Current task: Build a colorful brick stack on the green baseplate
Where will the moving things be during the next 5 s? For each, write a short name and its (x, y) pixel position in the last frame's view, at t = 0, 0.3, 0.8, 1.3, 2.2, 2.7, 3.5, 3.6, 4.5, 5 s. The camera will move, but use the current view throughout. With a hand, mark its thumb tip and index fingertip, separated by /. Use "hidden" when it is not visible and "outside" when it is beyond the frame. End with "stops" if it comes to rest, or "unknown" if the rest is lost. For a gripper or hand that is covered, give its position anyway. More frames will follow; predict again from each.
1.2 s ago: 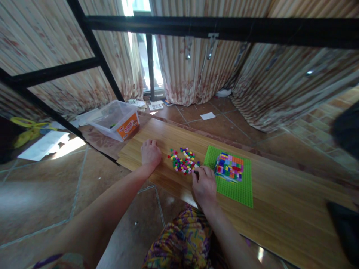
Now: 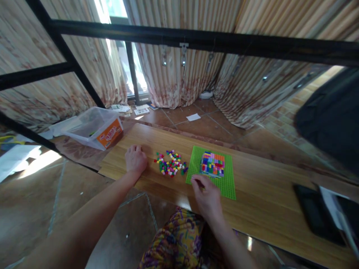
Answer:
small pale toy brick: (193, 179) (229, 170) (223, 168) (222, 168) hidden hidden hidden hidden hidden hidden
small magenta toy brick: hidden hidden hidden hidden hidden hidden (174, 175) (173, 175) (223, 167) (220, 166)
right hand: (194, 180)/(191, 179) (231, 174)/(226, 172) (224, 167)/(222, 168) (223, 166)/(221, 168) (227, 173)/(225, 171) (176, 176)/(171, 174) (175, 175)/(175, 178) (174, 175)/(174, 177) (225, 167)/(222, 168) (221, 165)/(220, 165)

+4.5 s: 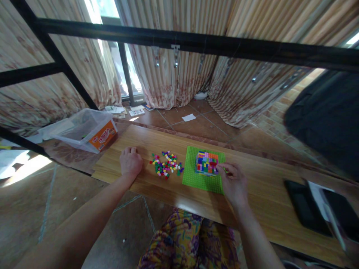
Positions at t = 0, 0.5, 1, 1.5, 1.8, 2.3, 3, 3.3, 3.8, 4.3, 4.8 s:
small light pink toy brick: hidden hidden hidden hidden hidden hidden (173, 160) (175, 162) (178, 163) (179, 172) (218, 170)
right hand: (219, 166)/(217, 167) (215, 165)/(215, 165) (215, 165)/(217, 164) (225, 160)/(226, 158) (186, 151)/(181, 150) (169, 154)/(165, 155) (174, 161)/(170, 160) (177, 163)/(172, 162) (178, 164)/(174, 164) (180, 171)/(178, 172) (219, 170)/(217, 168)

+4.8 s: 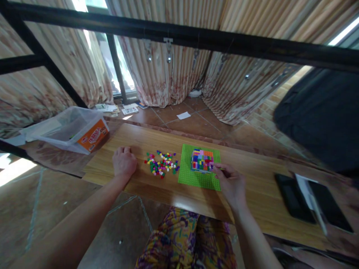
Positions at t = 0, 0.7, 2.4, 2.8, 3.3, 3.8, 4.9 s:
small pink toy brick: hidden hidden hidden hidden hidden (166, 171) (207, 162)
right hand: (214, 167)/(212, 166) (210, 163)/(207, 163) (220, 162)/(217, 159) (185, 174)/(181, 172) (161, 175)/(160, 175) (167, 171)/(164, 173) (208, 162)/(207, 163)

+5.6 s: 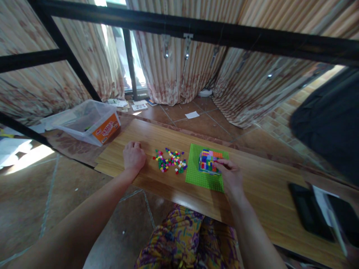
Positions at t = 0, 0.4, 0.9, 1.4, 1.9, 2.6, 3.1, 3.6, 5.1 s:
small pink toy brick: hidden hidden hidden hidden hidden (163, 171) (201, 167) (225, 168) (223, 169)

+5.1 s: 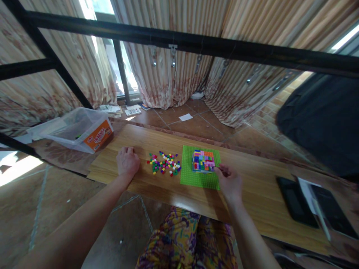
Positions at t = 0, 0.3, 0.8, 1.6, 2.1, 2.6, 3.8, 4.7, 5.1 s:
small pink toy brick: hidden hidden hidden hidden (171, 171) (217, 170) (211, 167) hidden hidden
right hand: (215, 166)/(217, 165) (215, 161)/(214, 161) (214, 164)/(214, 165) (174, 176)/(168, 176) (174, 174)/(170, 175) (218, 170)/(215, 168) (214, 168)/(210, 168) (166, 175)/(164, 175) (163, 172)/(161, 175)

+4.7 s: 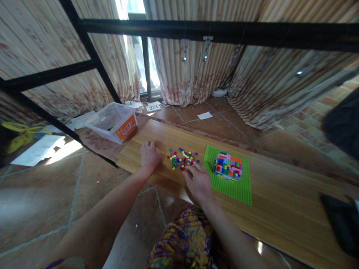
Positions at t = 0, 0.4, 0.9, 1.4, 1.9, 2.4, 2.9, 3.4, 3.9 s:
small red toy brick: (182, 169) (181, 168) (233, 170) (233, 169) (233, 169) (233, 169) (234, 171) (237, 164) hidden
right hand: (186, 171)/(183, 171) (183, 169)/(180, 171) (234, 172)/(230, 172) (237, 171)/(231, 171) (236, 172)/(231, 170) (236, 172)/(231, 170) (237, 172)/(233, 170) (239, 166)/(238, 163) unknown

